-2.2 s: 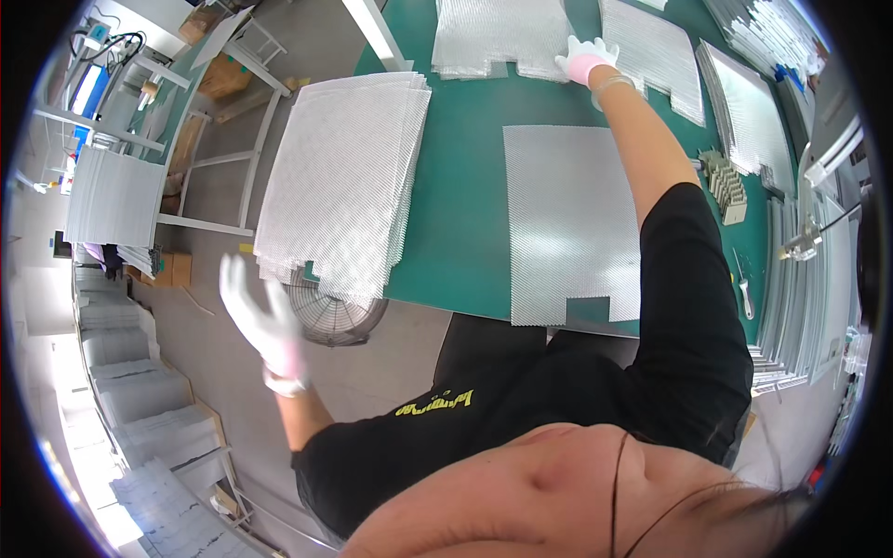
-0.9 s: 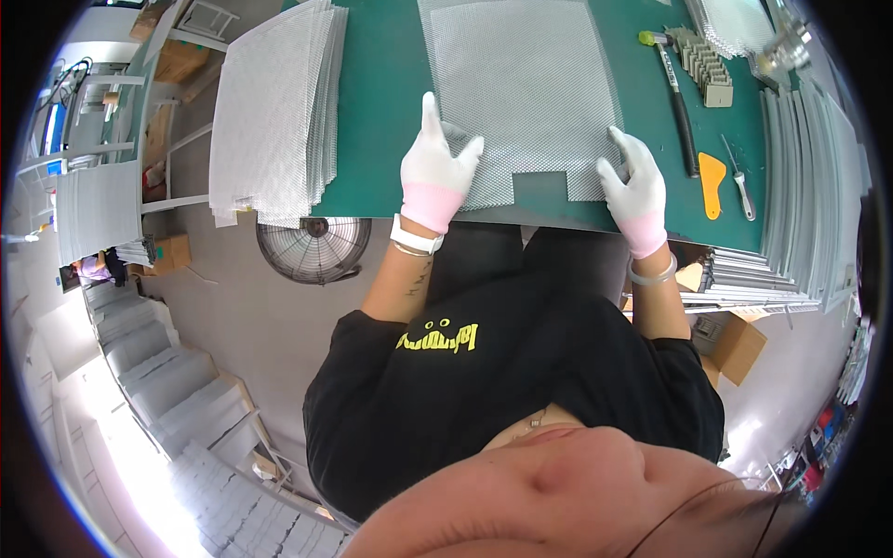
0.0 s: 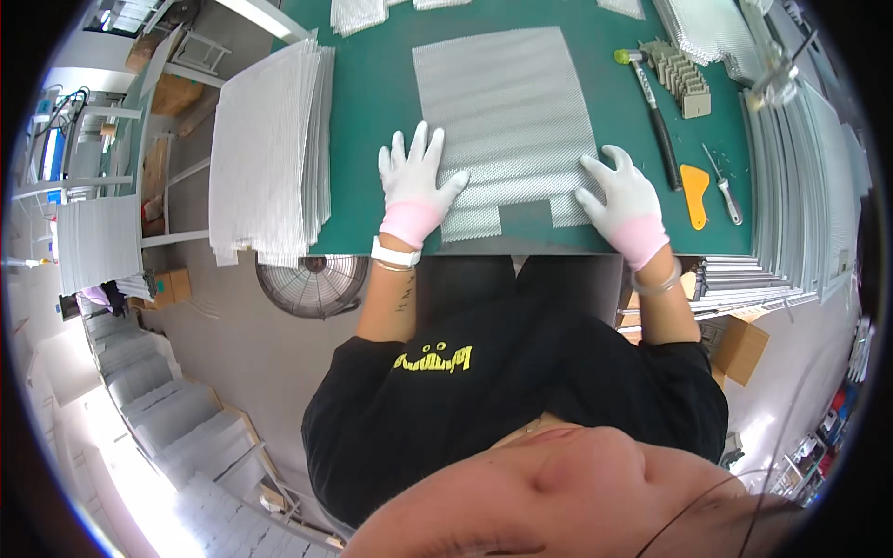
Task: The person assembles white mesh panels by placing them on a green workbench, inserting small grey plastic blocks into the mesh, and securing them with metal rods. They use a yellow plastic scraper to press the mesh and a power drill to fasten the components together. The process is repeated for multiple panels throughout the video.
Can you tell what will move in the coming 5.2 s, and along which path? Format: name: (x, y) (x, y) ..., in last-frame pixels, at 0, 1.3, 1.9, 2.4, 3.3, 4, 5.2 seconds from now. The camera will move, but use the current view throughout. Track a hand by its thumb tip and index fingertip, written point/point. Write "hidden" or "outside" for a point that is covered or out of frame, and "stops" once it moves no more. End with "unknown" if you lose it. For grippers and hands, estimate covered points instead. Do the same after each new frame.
notched silver mesh sheet: outside outside outside outside (500, 92) (500, 136) (486, 135)
left hand: (463, 173)/(431, 123) (457, 166)/(434, 135) (458, 166)/(434, 134) (453, 159)/(432, 129) (428, 182)/(396, 137) (452, 200)/(416, 165) (443, 216)/(421, 171)
right hand: (585, 190)/(588, 159) outside outside outside (606, 147)/(617, 103) (575, 195)/(586, 163) outside

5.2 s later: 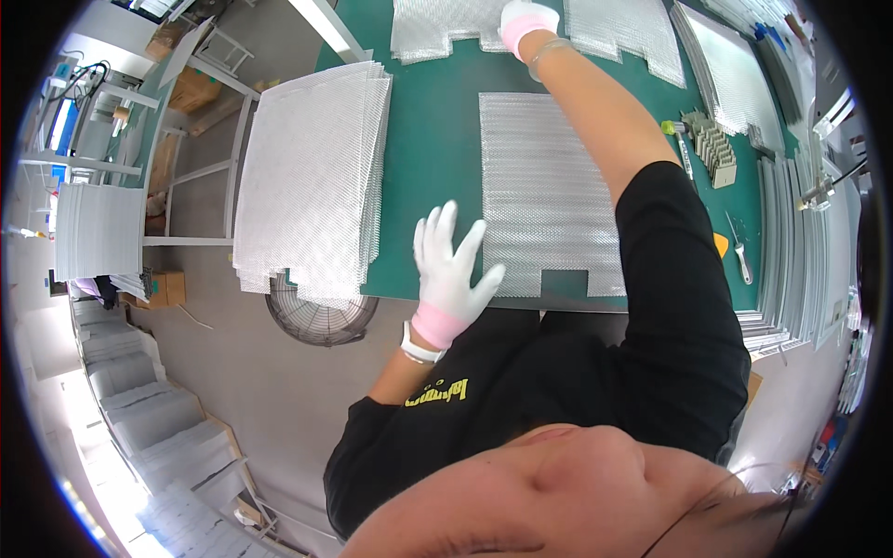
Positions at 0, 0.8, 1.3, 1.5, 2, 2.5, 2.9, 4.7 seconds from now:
notched silver mesh sheet: (453, 22) (454, 20) (469, 22) (466, 17) (474, 17) (580, 190) (571, 200) (573, 198)
left hand: (493, 267)/(480, 222) (503, 279)/(494, 236) (496, 276)/(483, 236) (487, 262)/(477, 223) (473, 274)/(467, 239) (493, 246)/(450, 188) (504, 226)/(470, 179) (508, 244)/(494, 200)
right hand: (505, 32)/(512, 26) (509, 9)/(509, 12) outside outside outside (655, 277)/(658, 248) (623, 261)/(630, 231) (778, 94)/(797, 103)

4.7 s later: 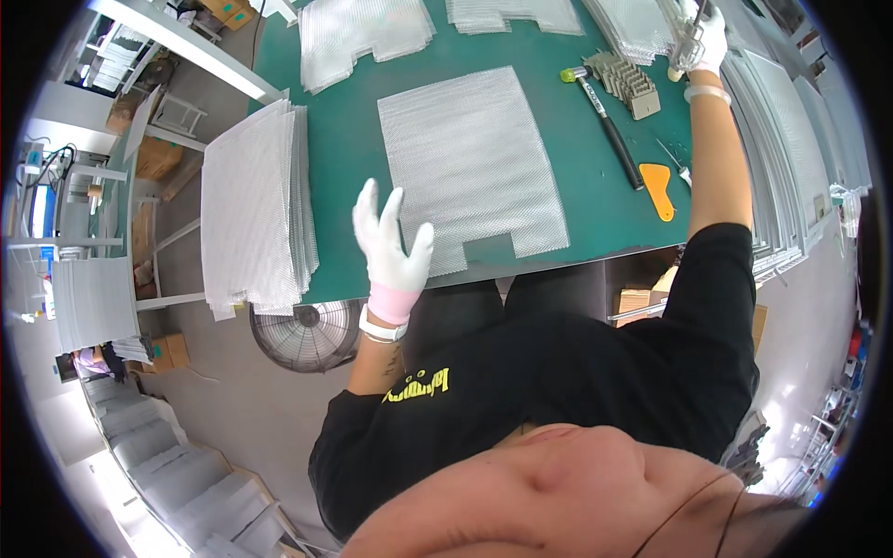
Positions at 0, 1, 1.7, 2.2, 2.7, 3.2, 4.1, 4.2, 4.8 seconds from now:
coarse silver mesh panel: (642, 25) (616, 66) (461, 163) (461, 171) (470, 171) (472, 211) (473, 206) stops
grey plastic latch block: (645, 105) (645, 105) (645, 105) (645, 105) (645, 105) (654, 104) (508, 300) (506, 297) (500, 298)
left hand: (428, 228)/(402, 191) (479, 237)/(486, 211) (436, 236)/(384, 194) (445, 237)/(409, 201) (438, 231)/(407, 185) (459, 283)/(432, 242) (464, 283)/(485, 284) (462, 284)/(484, 284) (489, 289)/(500, 292)
right hand: (684, 7)/(711, 10) (654, 41)/(695, 19) (553, 204)/(587, 136) (537, 199)/(555, 154) (569, 171)/(571, 148) (656, 111)/(656, 97) (518, 293)/(499, 285) (516, 289)/(498, 282) (533, 269)/(525, 274)

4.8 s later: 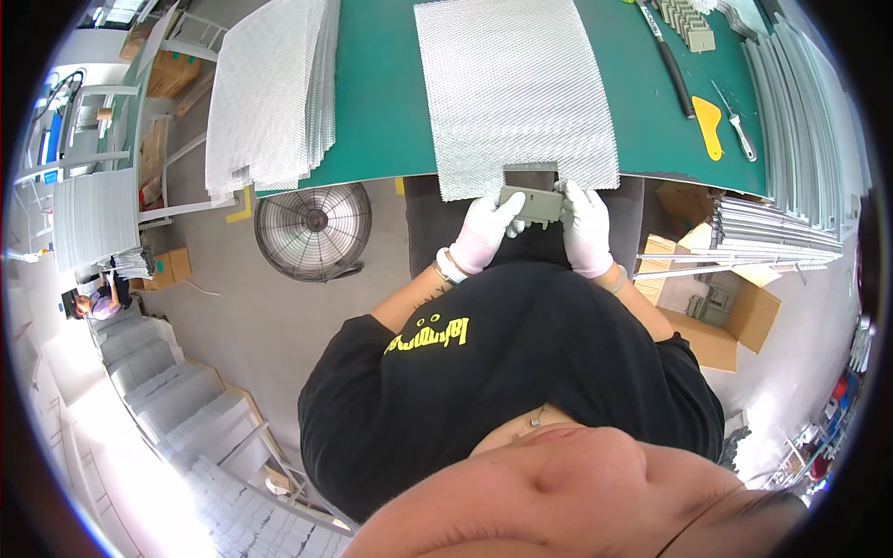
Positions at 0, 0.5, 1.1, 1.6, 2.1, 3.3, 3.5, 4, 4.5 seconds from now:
coarse silver mesh panel: (516, 92) (512, 94) (515, 92) (530, 118) (532, 134) (542, 50) stops
grey plastic latch block: (532, 204) (530, 203) (533, 191) (581, 203) (584, 222) (535, 116) stops
bendable metal frame strip: hidden hidden hidden hidden hidden (684, 255) (581, 184) (573, 204) (620, 244)
left hand: (520, 194)/(529, 202) (512, 196)/(528, 202) (517, 226)/(531, 213) (574, 182)/(589, 133) (573, 200)/(584, 151) (591, 254)/(607, 216) (411, 160)/(459, 151) (202, 206)/(223, 194) (465, 140)/(439, 101)
right hand: (569, 182)/(558, 188) (565, 183)/(566, 199) (539, 190)/(518, 200) (588, 192)/(571, 188) (587, 204)/(576, 204) (625, 239)/(616, 249) (701, 225)/(696, 216) (829, 279)/(830, 264) (698, 50)/(684, 53)

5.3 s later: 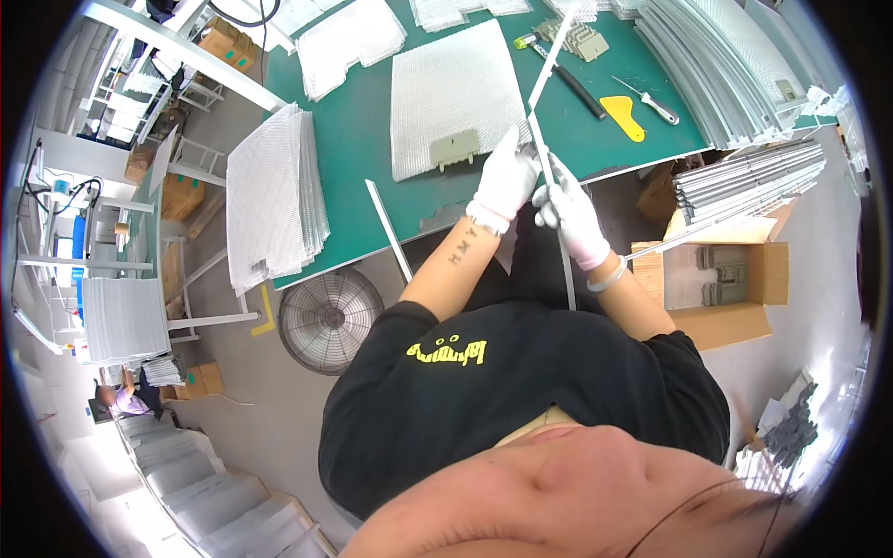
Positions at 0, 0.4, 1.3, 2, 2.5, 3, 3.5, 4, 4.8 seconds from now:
coarse silver mesh panel: (456, 98) (461, 92) (456, 105) (401, 96) outside (381, 6) (390, 34) (419, 82) (428, 112)
grey plastic latch block: (453, 148) (465, 139) (475, 152) (451, 191) (397, 57) (424, 80) (426, 101) (458, 161) (443, 164)
bendable metal frame strip: (564, 251) (572, 255) (584, 238) (575, 245) (440, 181) (448, 175) (439, 177) (454, 174) (431, 164)
left hand: (537, 154)/(536, 141) (525, 126)/(534, 120) (395, 167)/(402, 154) (353, 239)/(328, 202) (297, 106)/(290, 110) (347, 130)/(330, 111) (312, 105)/(303, 126) (377, 171)/(367, 157) (323, 150)/(314, 132)
right hand: (550, 184)/(548, 157) (556, 177)/(555, 153) (532, 129)/(536, 129) (535, 151)/(526, 142) (491, 13)/(529, 33) (504, 46)/(506, 45) (502, 14)/(526, 26) (526, 101)/(520, 83) (545, 23)/(540, 15)

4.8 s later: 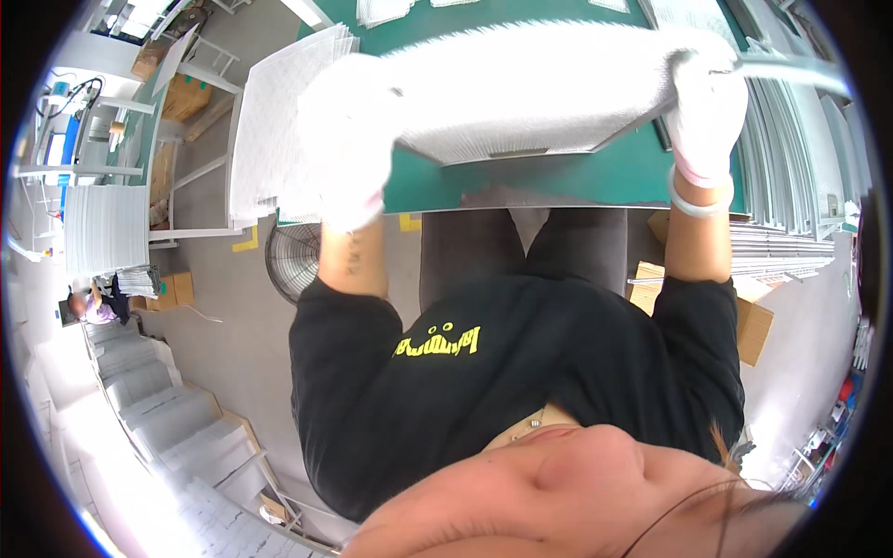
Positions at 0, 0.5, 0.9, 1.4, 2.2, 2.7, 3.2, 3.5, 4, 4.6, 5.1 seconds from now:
coarse silver mesh panel: (527, 95) (541, 270) (539, 272) (543, 114) (550, 253) (526, 138) (504, 51) (506, 45) (505, 52) (496, 51) (497, 54)
grey plastic latch block: (519, 152) (533, 162) hidden hidden (519, 152) (503, 106) (503, 114) (505, 124) stops
bendable metal frame strip: (519, 158) (546, 148) (588, 150) (555, 124) (521, 140) (503, 104) (504, 119) (506, 130) (502, 135) stops
left hand: (398, 102)/(391, 76) (503, 215)/(519, 170) (571, 178)/(570, 161) (414, 177)/(412, 133) (463, 199)/(476, 174) (434, 206)/(429, 160) (383, 41)/(369, 26) (397, 26)/(386, 22) (393, 21)/outside (379, 15)/(329, 0) (362, 16)/outside
right hand: (677, 58)/(673, 47) (672, 328)/(678, 306) (673, 327)/(680, 305) (697, 112)/(671, 105) (675, 293)/(691, 267) (690, 162)/(678, 124) (656, 9)/outside (627, 12)/outside (590, 3)/outside outside outside

